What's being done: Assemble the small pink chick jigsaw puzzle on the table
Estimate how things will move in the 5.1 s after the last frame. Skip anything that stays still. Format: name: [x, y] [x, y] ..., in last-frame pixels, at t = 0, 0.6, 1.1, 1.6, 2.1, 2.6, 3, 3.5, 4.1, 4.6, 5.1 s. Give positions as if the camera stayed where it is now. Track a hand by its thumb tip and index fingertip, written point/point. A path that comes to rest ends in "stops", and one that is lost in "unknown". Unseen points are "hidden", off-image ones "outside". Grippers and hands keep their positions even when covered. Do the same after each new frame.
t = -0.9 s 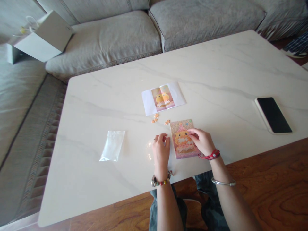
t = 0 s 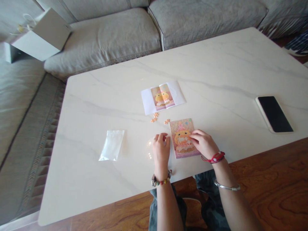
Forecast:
small orange-pink puzzle piece: [167, 122] [167, 122] [165, 122] [182, 135] [190, 139] [189, 140] [189, 140] hidden hidden hidden hidden
small orange-pink puzzle piece: [156, 115] [156, 115] [156, 115] [156, 115] [156, 115] [156, 115] [156, 115] [156, 115] [156, 115] [162, 116] [189, 135]
left hand: [168, 138]/[168, 136] [166, 138]/[168, 136] [166, 137]/[168, 136] [166, 138]/[167, 136] [170, 137]/[170, 135] [174, 140]/[173, 135] [174, 141]/[171, 135] [174, 141]/[172, 135] [174, 139]/[172, 133] [171, 137]/[169, 133] [174, 138]/[175, 134]
right hand: [193, 139]/[187, 140] [191, 136]/[189, 137] [166, 122]/[165, 121] [185, 136]/[184, 136] [193, 140]/[191, 141] [192, 141]/[190, 143] [194, 140]/[190, 142] [193, 140]/[194, 141] [163, 116]/[158, 113] [164, 118]/[164, 117] [191, 137]/[189, 137]

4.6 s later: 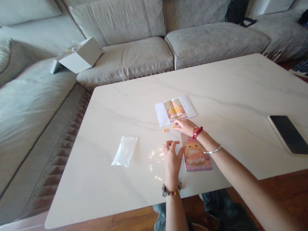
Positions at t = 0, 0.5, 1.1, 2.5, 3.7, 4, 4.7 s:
small orange-pink puzzle piece: [174, 126] [200, 147] [198, 149] hidden hidden hidden hidden
small orange-pink puzzle piece: [166, 130] [166, 130] [166, 130] [166, 130] [166, 130] [166, 130] [175, 135]
left hand: [182, 148]/[180, 144] [185, 149]/[186, 145] [186, 149]/[186, 147] [185, 150]/[186, 146] [187, 151]/[187, 144] [168, 138]/[165, 131] [175, 138]/[174, 138]
right hand: [176, 128]/[175, 127] [203, 149]/[200, 149] [201, 150]/[199, 150] [193, 148]/[189, 149] [200, 154]/[192, 151] [214, 144]/[206, 141] [213, 147]/[206, 145]

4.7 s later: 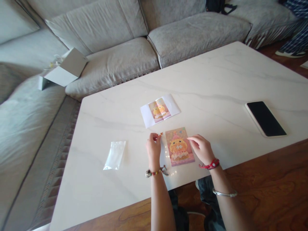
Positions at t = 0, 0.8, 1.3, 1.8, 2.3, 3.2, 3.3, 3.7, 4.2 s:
small orange-pink puzzle piece: [161, 134] [171, 144] [171, 146] [172, 145] hidden hidden hidden hidden hidden
left hand: [160, 137]/[159, 137] [171, 149]/[172, 149] [171, 150]/[172, 149] [173, 148]/[172, 150] [175, 147]/[172, 149] [175, 148]/[173, 148] [174, 148]/[173, 148] [174, 161]/[169, 146] [173, 157]/[165, 143]
right hand: [193, 141]/[187, 140] [185, 145]/[183, 145] [185, 145]/[182, 143] [182, 145]/[181, 147] [182, 145]/[180, 146] [184, 144]/[182, 146] [188, 143]/[185, 143] [194, 154]/[188, 142] [189, 147]/[183, 137]

